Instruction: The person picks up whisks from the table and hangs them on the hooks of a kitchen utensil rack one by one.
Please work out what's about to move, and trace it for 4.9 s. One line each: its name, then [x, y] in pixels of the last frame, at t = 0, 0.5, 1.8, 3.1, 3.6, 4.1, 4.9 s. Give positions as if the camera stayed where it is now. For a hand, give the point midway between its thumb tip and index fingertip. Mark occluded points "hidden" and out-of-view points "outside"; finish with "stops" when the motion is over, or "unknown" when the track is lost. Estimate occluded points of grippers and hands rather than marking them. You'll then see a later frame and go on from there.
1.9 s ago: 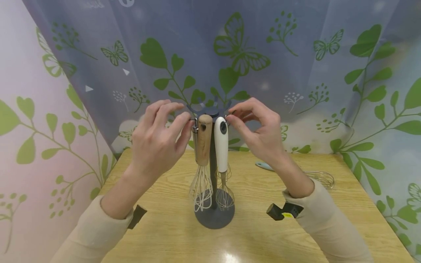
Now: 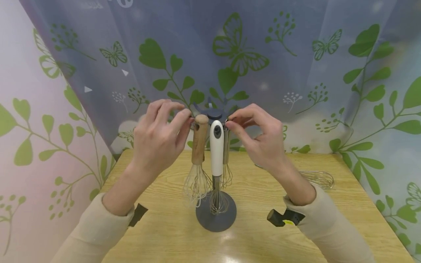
right hand: [228, 123] [228, 123] [228, 125] [246, 137] [252, 142] [256, 146] [258, 148]

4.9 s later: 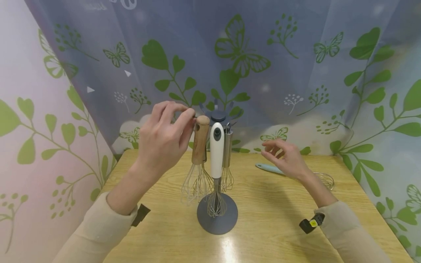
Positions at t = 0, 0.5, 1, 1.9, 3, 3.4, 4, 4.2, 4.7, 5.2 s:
right hand: [260, 149] [260, 151] [261, 153] [262, 158] [261, 162] [261, 162] [261, 164] [261, 164] stops

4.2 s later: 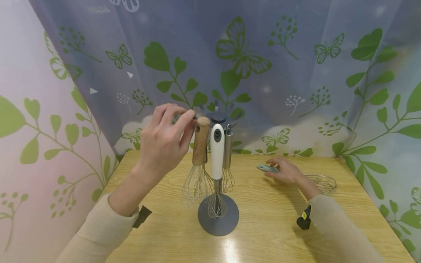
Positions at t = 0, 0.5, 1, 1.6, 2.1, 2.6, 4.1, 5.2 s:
light blue handled whisk: [296, 176] [296, 176] [296, 177] [296, 178] [296, 179] [296, 179] [292, 178] [287, 175]

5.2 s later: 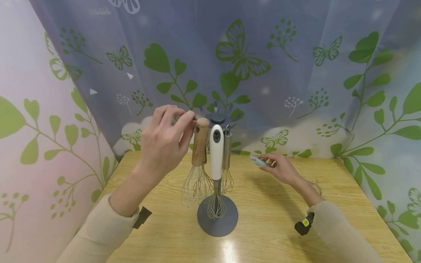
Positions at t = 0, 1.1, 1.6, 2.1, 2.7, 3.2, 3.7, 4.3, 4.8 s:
light blue handled whisk: [286, 175] [278, 174] [274, 173] [271, 173] [266, 171] [262, 171] [260, 169] [258, 166] [257, 165]
right hand: [257, 161] [254, 157] [253, 157] [252, 156] [250, 153] [249, 151] [248, 149] [248, 146] [248, 144]

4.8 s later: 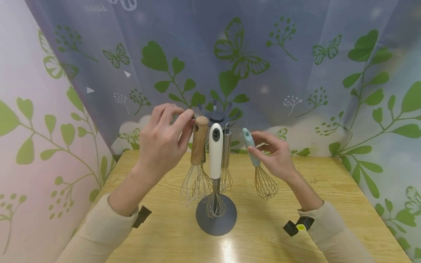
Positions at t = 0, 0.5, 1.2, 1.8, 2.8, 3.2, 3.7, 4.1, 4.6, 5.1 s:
light blue handled whisk: [257, 164] [255, 163] [255, 161] [253, 159] [250, 156] [248, 155] [247, 153] stops
right hand: [248, 143] [248, 141] [247, 136] [247, 133] [246, 129] [244, 129] [244, 126] stops

